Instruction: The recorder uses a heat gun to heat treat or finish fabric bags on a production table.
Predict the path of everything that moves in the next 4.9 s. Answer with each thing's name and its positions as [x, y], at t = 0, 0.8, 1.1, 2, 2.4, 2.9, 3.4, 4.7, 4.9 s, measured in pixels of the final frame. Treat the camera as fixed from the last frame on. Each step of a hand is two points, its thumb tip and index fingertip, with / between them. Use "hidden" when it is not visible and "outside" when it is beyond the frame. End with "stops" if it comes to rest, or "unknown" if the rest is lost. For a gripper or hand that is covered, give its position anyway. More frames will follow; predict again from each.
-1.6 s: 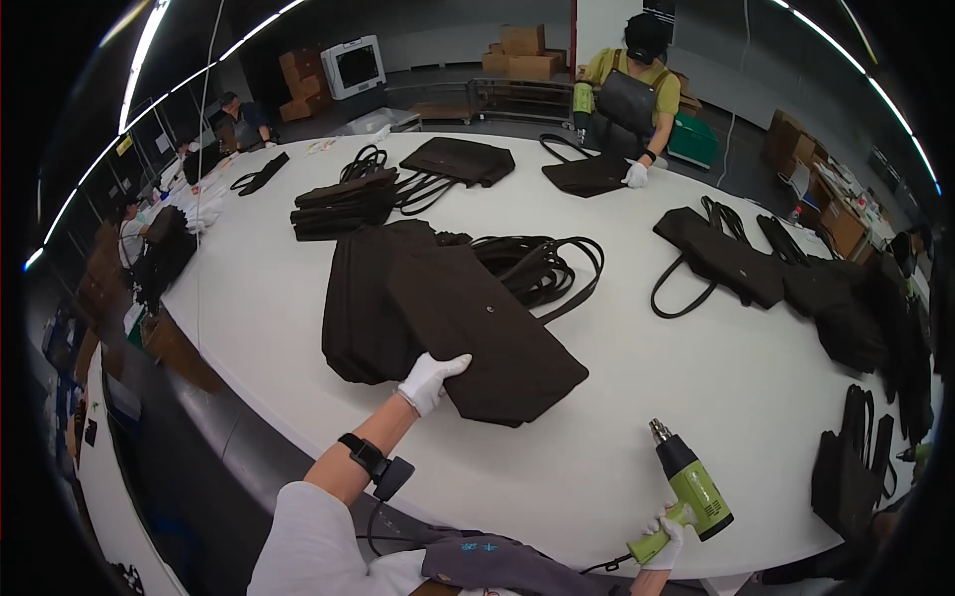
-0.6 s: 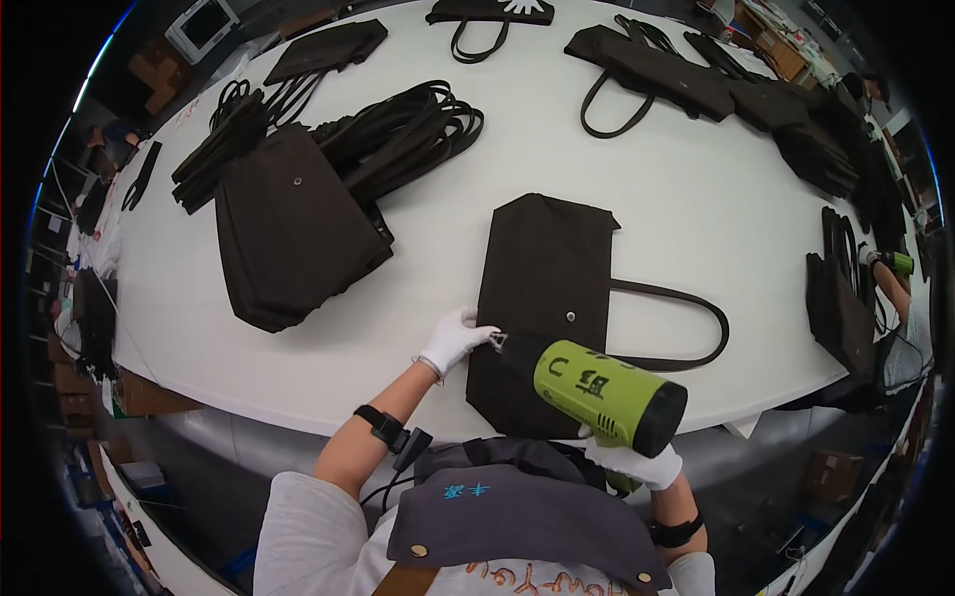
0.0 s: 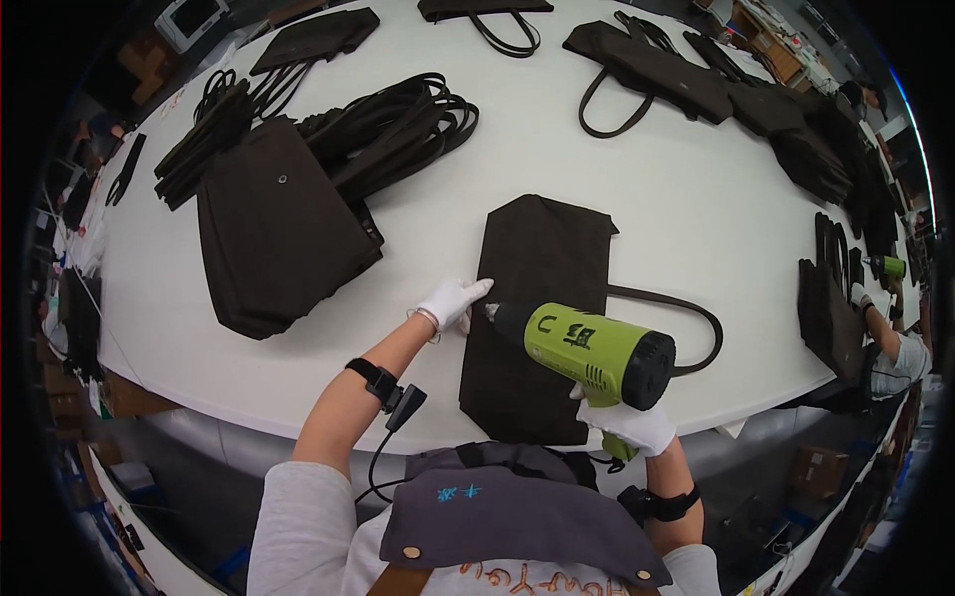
dark brown tote bag: [540, 298] [540, 303] [545, 274] [552, 272] [557, 275] [557, 275] [557, 275] [545, 296] [551, 295]
green and black heat gun: [582, 349] [624, 353] [609, 351] [617, 403] [610, 419] [611, 446] [596, 448] [677, 441] [676, 454]
left hand: [492, 290]/[479, 300] [507, 371]/[521, 328] [517, 317]/[521, 272] [500, 380]/[513, 336] [470, 389]/[482, 379] [458, 423]/[467, 413] [473, 311]/[467, 281] [512, 439]/[540, 420] [566, 392]/[592, 342]
right hand: [584, 406]/[581, 372] [613, 410]/[614, 388] [596, 415]/[596, 390] [593, 471]/[603, 442] [581, 482]/[590, 454] [585, 495]/[597, 465] [584, 502]/[593, 465] [651, 500]/[668, 467] [666, 507]/[674, 476]

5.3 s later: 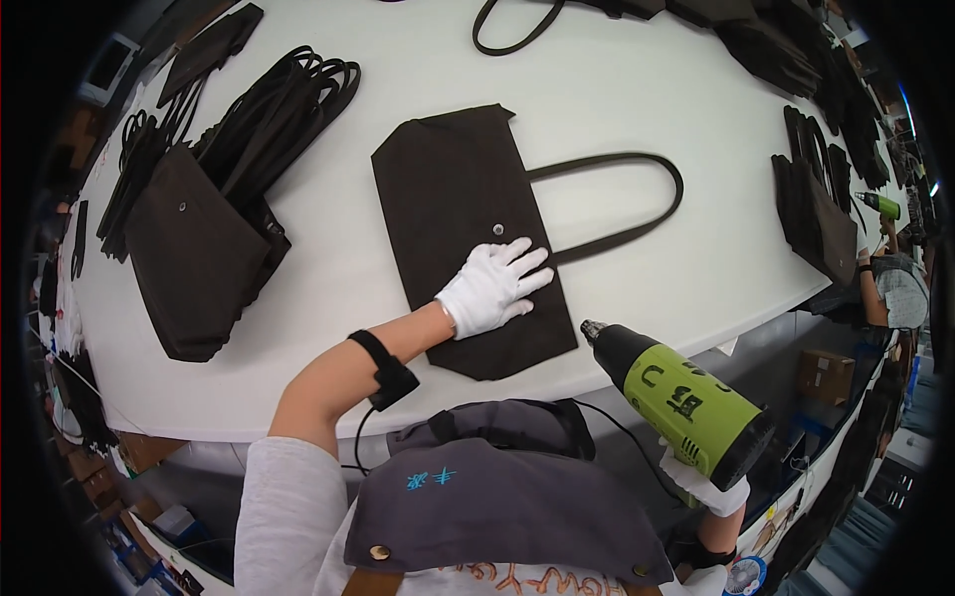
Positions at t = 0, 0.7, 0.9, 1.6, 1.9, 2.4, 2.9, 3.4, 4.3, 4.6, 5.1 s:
dark brown tote bag: [469, 238] [456, 250] [462, 259] [463, 258] [462, 260] [467, 257] [469, 255] [460, 262] [466, 256] stops
green and black heat gun: [682, 402] [671, 385] [679, 354] [670, 371] [658, 303] [616, 289] [552, 169] [503, 211] [630, 170] [625, 185] [622, 174]
left hand: [528, 304]/[545, 272] [537, 280]/[533, 242] [533, 360]/[551, 321] [509, 398]/[529, 389] [468, 359]/[484, 355] [455, 171]/[435, 132] [390, 126]/[410, 142] [376, 134]/[400, 147] [496, 215]/[493, 166] [510, 204]/[499, 153] [534, 180]/[515, 135]
right hand: [667, 468]/[674, 433] [679, 440]/[671, 405] [682, 424]/[678, 391] [693, 413]/[684, 378] [677, 388]/[663, 351] [636, 348]/[624, 314] [557, 250]/[549, 225] [538, 275]/[525, 249] [621, 250]/[620, 214] [626, 270]/[623, 231] [622, 253]/[619, 223]

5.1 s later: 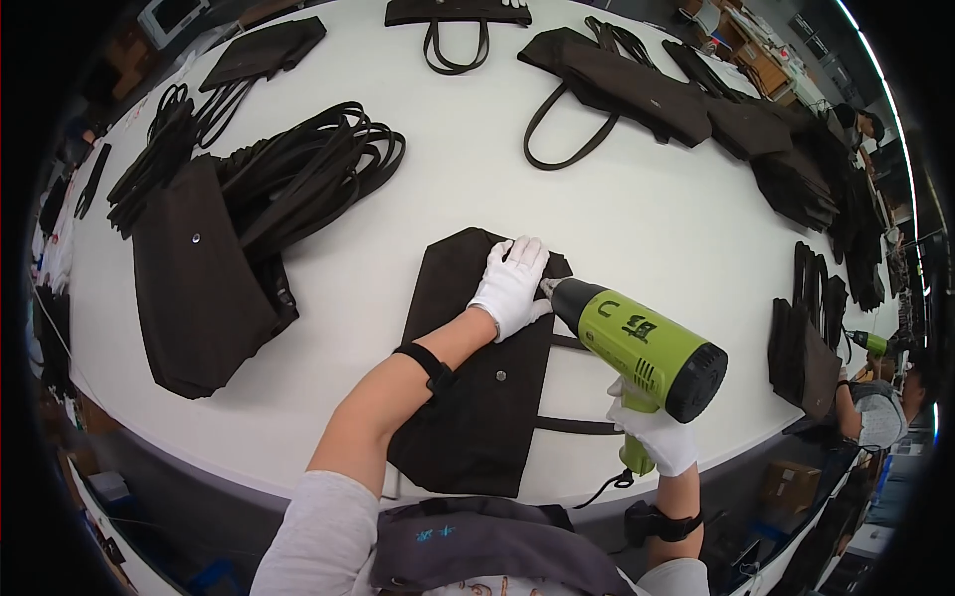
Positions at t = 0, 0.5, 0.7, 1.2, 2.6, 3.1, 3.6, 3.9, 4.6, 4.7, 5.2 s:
green and black heat gun: [637, 340] [648, 354] [663, 334] [672, 345] [637, 431] [620, 505] [538, 478] [586, 512] [593, 506] [594, 493] [643, 349]
left hand: [551, 310]/[544, 261] [551, 361]/[548, 308] [562, 328]/[561, 281] [565, 376]/[569, 328] [412, 419]/[407, 396] [411, 413]/[407, 417] [400, 403]/[403, 415] [395, 389]/[390, 364] [385, 389]/[365, 360] [382, 392]/[362, 363] [488, 475]/[482, 431]
right hand: [618, 413]/[622, 384] [632, 427]/[637, 395] [640, 408]/[646, 375] [651, 411]/[654, 387] [626, 502]/[626, 484] [605, 570]/[610, 543] [532, 550]/[537, 518] [566, 570]/[575, 541] [615, 548]/[618, 507] [618, 532]/[616, 496] [638, 430]/[638, 397]

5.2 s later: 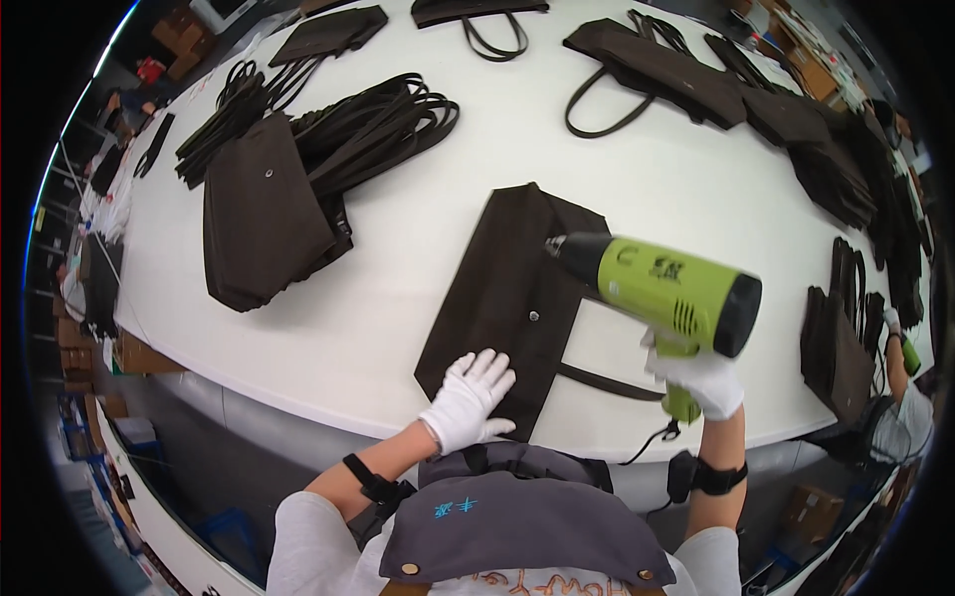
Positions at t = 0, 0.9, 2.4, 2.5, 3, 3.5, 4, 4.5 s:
dark brown tote bag: [510, 310] [524, 317] [531, 317] [532, 316] [536, 320] [524, 314] [519, 315] [528, 313]
green and black heat gun: [661, 285] [646, 306] [643, 372] [651, 361] [639, 350] [614, 426] [550, 436] [588, 410]
left hand: [507, 416]/[507, 369] [530, 337]/[533, 285] [528, 341]/[538, 306] [535, 328]/[542, 290] [549, 279]/[543, 230] [475, 451]/[494, 433] [455, 463]/[477, 445] [466, 393]/[442, 345]
right hand: [654, 368]/[655, 334] [632, 385]/[636, 354] [632, 438]/[629, 410] [633, 439]/[634, 405] [620, 425]/[622, 399] [627, 486]/[616, 443] [589, 487]/[569, 461] [607, 460]/[591, 430]

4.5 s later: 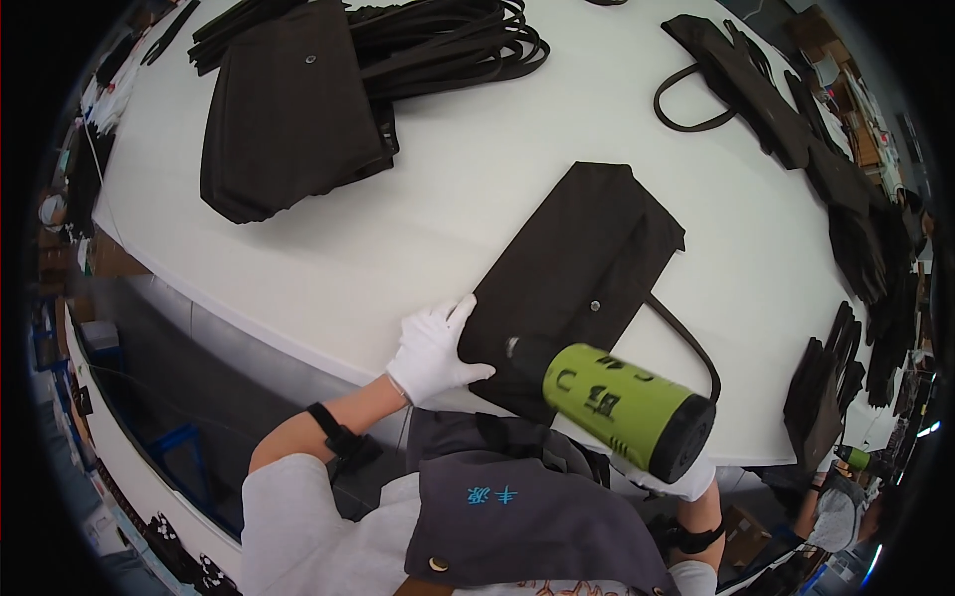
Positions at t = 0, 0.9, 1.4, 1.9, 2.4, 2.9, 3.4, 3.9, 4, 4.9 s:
dark brown tote bag: [566, 289] [557, 286] [557, 286] [557, 286] [557, 286] [557, 286] [557, 286] [554, 275] [543, 269] [661, 234]
green and black heat gun: [612, 402] [634, 347] [667, 320] [624, 302] [690, 232] [693, 261] [645, 389] [681, 424] [670, 422] [800, 445]
left hand: [477, 361]/[459, 304] [512, 233]/[513, 187] [468, 423]/[493, 409] [470, 420]/[479, 410] [478, 416]/[480, 411] [480, 417]/[487, 406] [521, 428]/[543, 413] [457, 304]/[460, 290] [446, 284]/[445, 273] [658, 256]/[666, 243]
right hand: [621, 454]/[614, 424] [617, 427]/[631, 386] [637, 397]/[638, 368] [607, 394]/[606, 365] [661, 304]/[670, 273] [672, 338]/[672, 314] [629, 459]/[634, 425] [650, 479]/[670, 446] [640, 474]/[660, 441] [746, 483]/[773, 459]

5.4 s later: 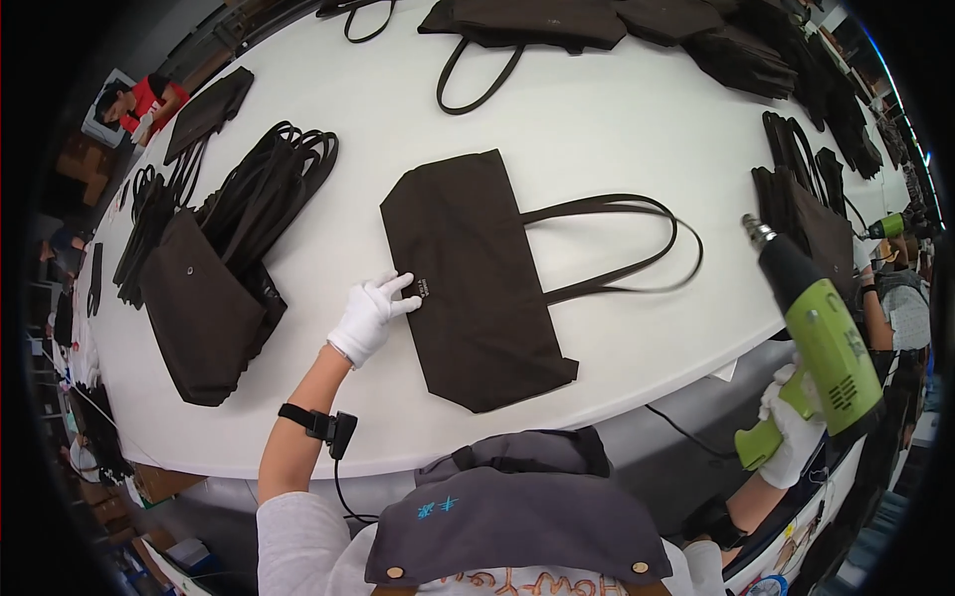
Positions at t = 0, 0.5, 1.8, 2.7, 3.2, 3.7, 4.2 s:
dark brown tote bag: [473, 280] [469, 278] [594, 243] [599, 244] [615, 235] stops
green and black heat gun: [824, 335] [701, 352] [732, 407] [716, 386] [723, 388] [730, 360] [762, 248]
left hand: [392, 306]/[420, 298] [533, 392]/[548, 353] [570, 231]/[562, 224] [560, 255]/[540, 205] [592, 311]/[607, 292] [591, 376]/[610, 360] [585, 377]/[609, 365]
right hand: [772, 398]/[802, 354] [677, 423]/[686, 386] [702, 459]/[711, 435] [704, 445]/[710, 412] [708, 444]/[716, 419] [726, 423]/[729, 395] [757, 310]/[753, 293]

